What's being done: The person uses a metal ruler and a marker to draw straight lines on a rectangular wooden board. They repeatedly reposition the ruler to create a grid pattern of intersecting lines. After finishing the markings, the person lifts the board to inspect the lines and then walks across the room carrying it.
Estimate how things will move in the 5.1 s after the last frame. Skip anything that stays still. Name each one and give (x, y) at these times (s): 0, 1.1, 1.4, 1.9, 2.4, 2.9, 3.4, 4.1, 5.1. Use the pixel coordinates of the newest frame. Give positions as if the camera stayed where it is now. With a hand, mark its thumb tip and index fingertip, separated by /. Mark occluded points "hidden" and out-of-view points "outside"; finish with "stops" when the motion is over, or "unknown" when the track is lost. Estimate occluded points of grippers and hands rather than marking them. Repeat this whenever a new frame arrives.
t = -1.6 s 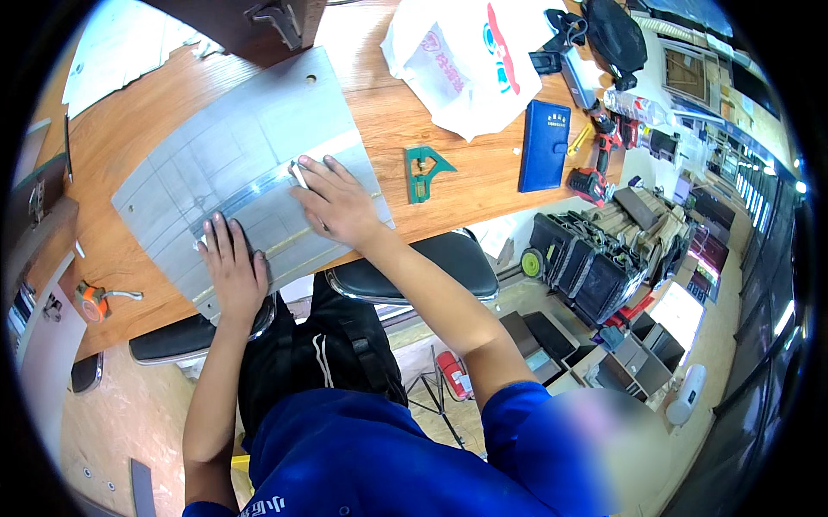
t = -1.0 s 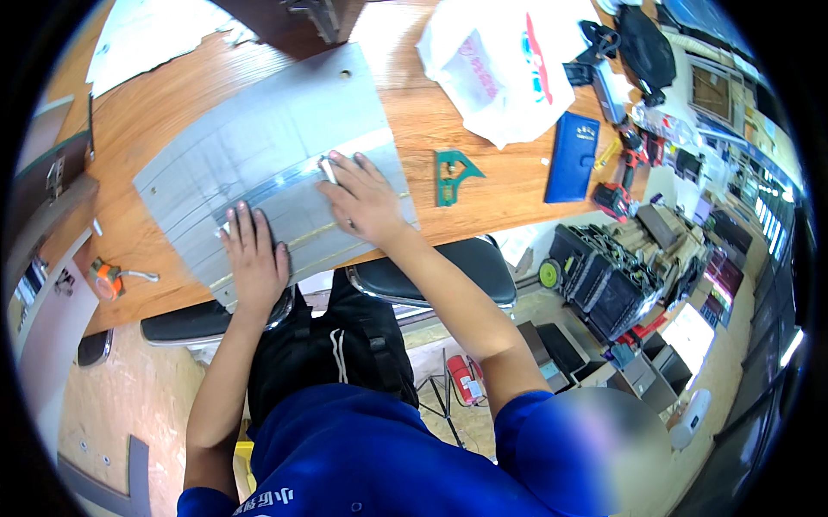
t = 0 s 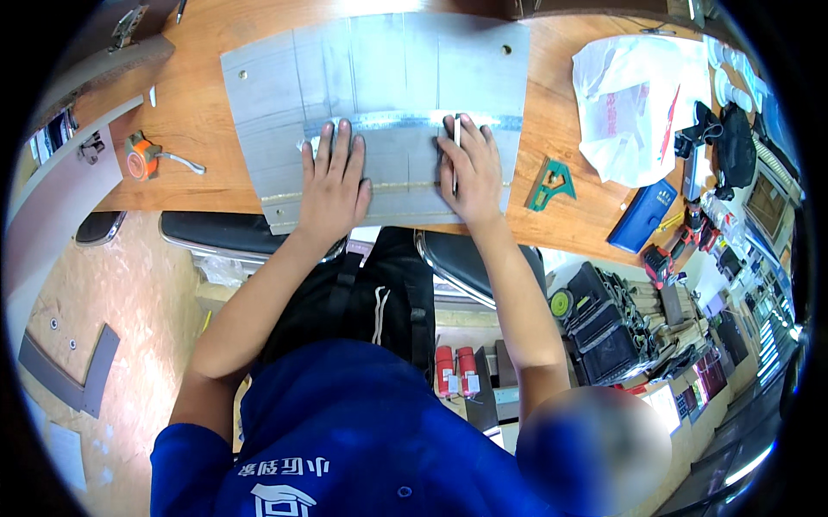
white marker pen: (457, 146) (447, 130) (455, 137) (444, 132) (434, 124) (435, 123) (441, 131) (447, 120) (400, 114)
left hand: (365, 183)/(357, 139) (357, 173)/(350, 130) (364, 176)/(356, 132) (355, 174)/(348, 131) (348, 173)/(343, 129) unknown
right hand: (450, 159)/(441, 139) (440, 154)/(434, 133) (447, 155)/(440, 134) (440, 156)/(433, 136) (428, 156)/(427, 135) (429, 156)/(427, 135) (434, 156)/(430, 135) (436, 121)/(431, 108) (383, 116)/(382, 107)

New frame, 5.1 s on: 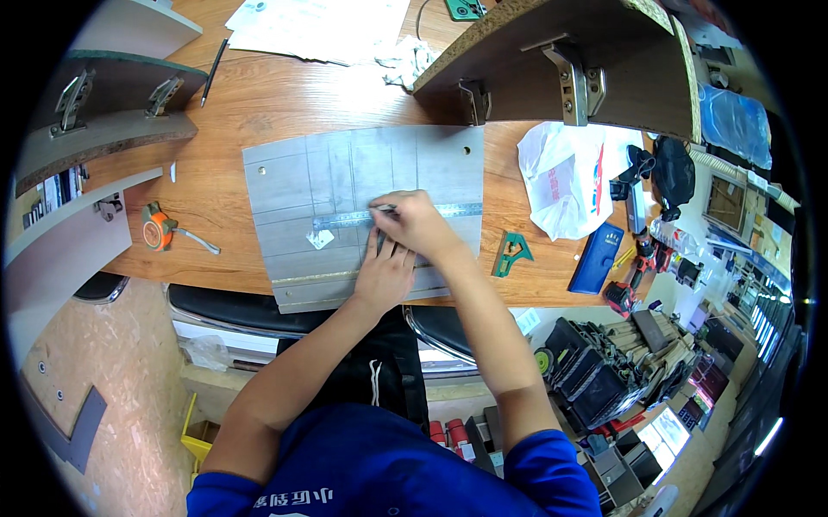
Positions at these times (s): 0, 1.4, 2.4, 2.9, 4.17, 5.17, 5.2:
metal ruler: (396, 215) (392, 214) (394, 213) (366, 241) stops
white marker pen: (388, 211) (388, 208) (470, 210) (439, 231) stops
left hand: (411, 272)/(410, 243) (407, 273)/(407, 240) (405, 271)/(406, 234) (373, 292)/(380, 263) stops
right hand: (375, 213)/(374, 205) (391, 212)/(396, 207) (465, 199)/(471, 200) (422, 216)/(430, 219) stops

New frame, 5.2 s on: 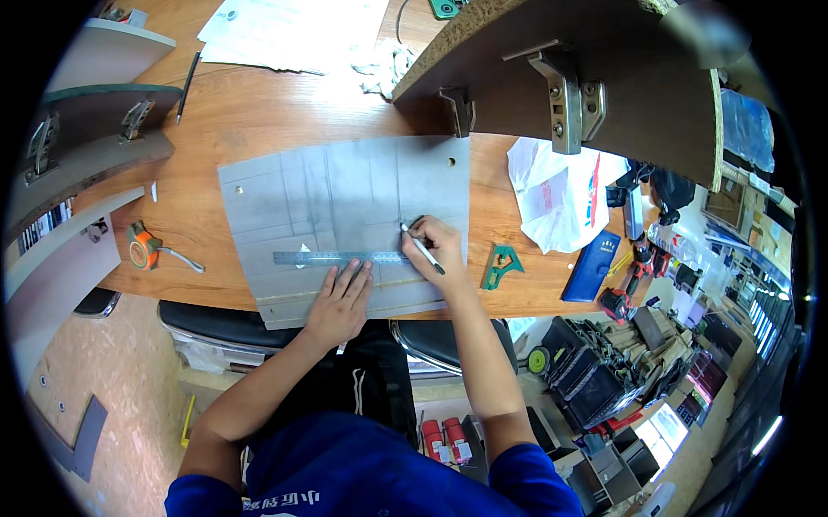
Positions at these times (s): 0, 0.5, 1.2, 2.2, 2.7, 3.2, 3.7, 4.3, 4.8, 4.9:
metal ruler: (347, 257) (347, 256) (356, 251) (366, 255) (366, 255) (366, 255) (366, 255) (366, 255) (351, 239) (351, 236)
white marker pen: (423, 249) (420, 244) (389, 271) (310, 245) (320, 242) (334, 240) (331, 241) (463, 316) (409, 259) (413, 251)
left hand: (360, 306)/(367, 276) (360, 308)/(367, 277) (321, 287)/(321, 255) (259, 292)/(248, 268) unknown
right hand: (405, 233)/(415, 237) (405, 234)/(416, 238) (370, 249)/(371, 244) (303, 232)/(314, 232) (305, 231)/(319, 233) (320, 228)/(333, 230) (317, 230)/(332, 232) (460, 298)/(462, 283) (394, 261)/(418, 232) (398, 255)/(423, 228)

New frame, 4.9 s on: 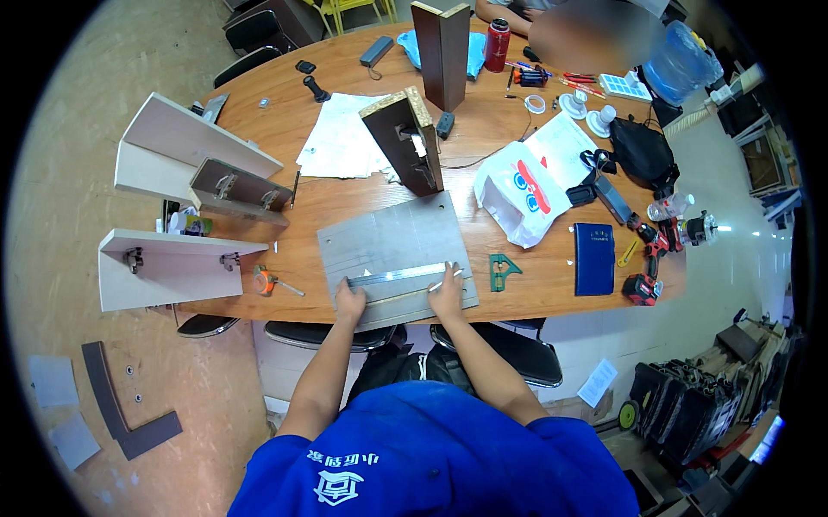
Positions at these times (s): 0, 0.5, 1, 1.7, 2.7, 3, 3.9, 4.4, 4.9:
gray rectangular wooden board: (397, 260) (397, 260) (397, 260) (397, 260) (394, 267) (395, 268) (329, 299) (261, 311) (277, 310)
metal ruler: (400, 273) (387, 276) (308, 302) (311, 260) (302, 259) stops
white marker pen: (444, 280) (445, 261) (360, 338) (486, 377) (469, 263) (475, 269) (454, 308) (415, 355) (423, 345)
left hand: (360, 287)/(344, 277) (343, 278)/(344, 280) (316, 284)/(321, 283) (316, 265)/(314, 265) (331, 277)/(334, 291) (330, 279)/(333, 291) (244, 314)/(251, 312) (189, 313)/(201, 299) (182, 316)/(181, 278)
right hand: (434, 285)/(447, 263) (438, 259)/(447, 253) (357, 336)/(363, 331) (476, 368)/(479, 365) (461, 266)/(471, 257) (468, 266)/(477, 263) (442, 296)/(444, 293) (400, 328)/(404, 317) (415, 318)/(418, 306)

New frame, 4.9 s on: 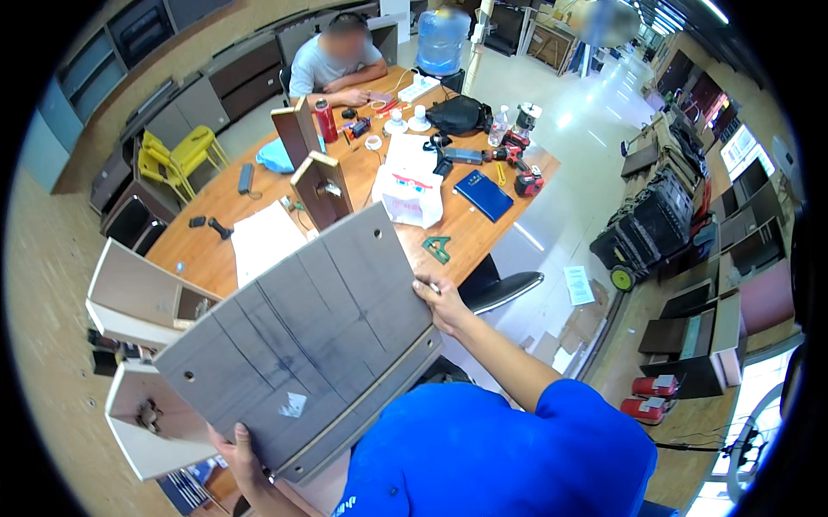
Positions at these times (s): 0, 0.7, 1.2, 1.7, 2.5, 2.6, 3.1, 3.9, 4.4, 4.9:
gray rectangular wooden board: (317, 343) (301, 351) (350, 410) (326, 392) (374, 415) (383, 405) (425, 346) (474, 271) (487, 286) (495, 291)
white marker pen: (431, 286) (393, 290) (389, 280) (396, 258) stops
left hand: (234, 424)/(210, 402) (241, 427)/(217, 420) (311, 498)/(281, 500) outside (292, 463)/(293, 451) (293, 449)/(294, 439) (332, 386)/(326, 376) (390, 344)/(375, 341) (391, 323)/(384, 320) (403, 304)/(391, 298)
right hand: (410, 283)/(406, 280) (385, 304)/(377, 294) (382, 279)/(379, 285) (355, 341)/(342, 362) (415, 340)/(408, 352) (423, 335)/(415, 345) (482, 290)/(469, 303) (522, 232)/(510, 245) (556, 265)/(545, 271) (570, 284)/(561, 281)

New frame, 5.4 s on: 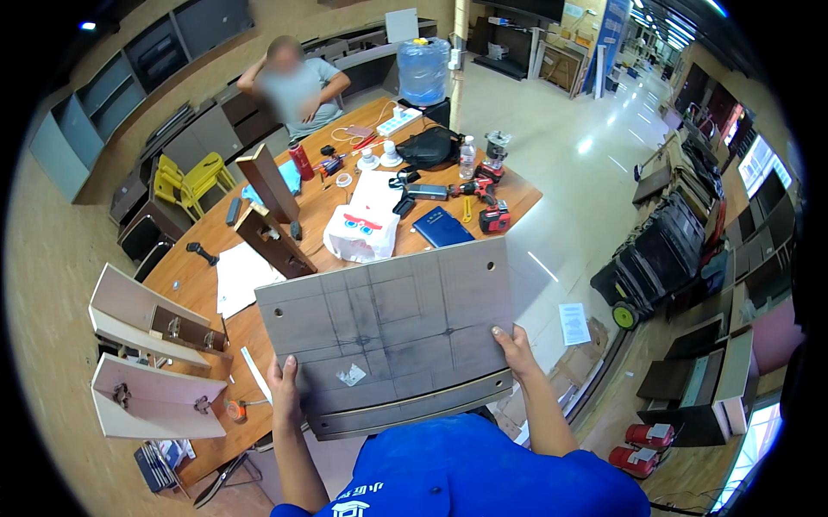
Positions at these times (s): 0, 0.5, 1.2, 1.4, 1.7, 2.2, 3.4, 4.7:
gray rectangular wooden board: (392, 339) (475, 318) (550, 277) (580, 258) (616, 253) (615, 191) (583, 198) (504, 392)
left hand: (291, 354)/(289, 342) (366, 316)/(355, 305) (481, 234)/(469, 237) (525, 218)/(519, 220) (580, 206)/(576, 209) (583, 159)/(574, 164) (621, 249)/(610, 253) (593, 455)/(576, 460)
right hand: (493, 329)/(488, 323) (549, 321)/(543, 318) (608, 300)/(601, 304) (631, 289)/(624, 295) (655, 294)/(647, 299) (654, 211)/(650, 219) (560, 156)/(549, 159) (482, 315)/(481, 328)

